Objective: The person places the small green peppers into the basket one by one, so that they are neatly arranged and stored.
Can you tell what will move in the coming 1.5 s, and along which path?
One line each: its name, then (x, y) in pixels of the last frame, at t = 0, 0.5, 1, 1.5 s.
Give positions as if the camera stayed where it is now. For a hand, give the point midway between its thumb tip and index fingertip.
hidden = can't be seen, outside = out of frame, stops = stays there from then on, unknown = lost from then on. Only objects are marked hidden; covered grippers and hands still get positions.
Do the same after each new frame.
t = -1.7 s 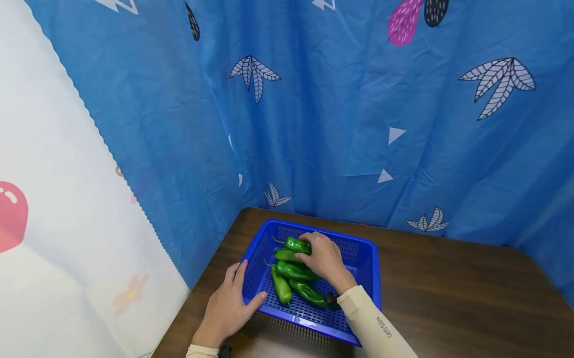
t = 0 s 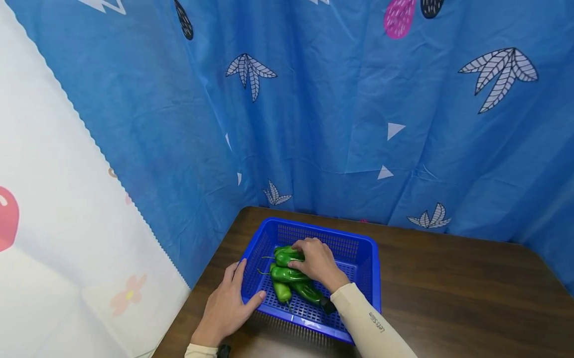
right hand: (288, 259) (293, 255) (301, 253) (309, 260)

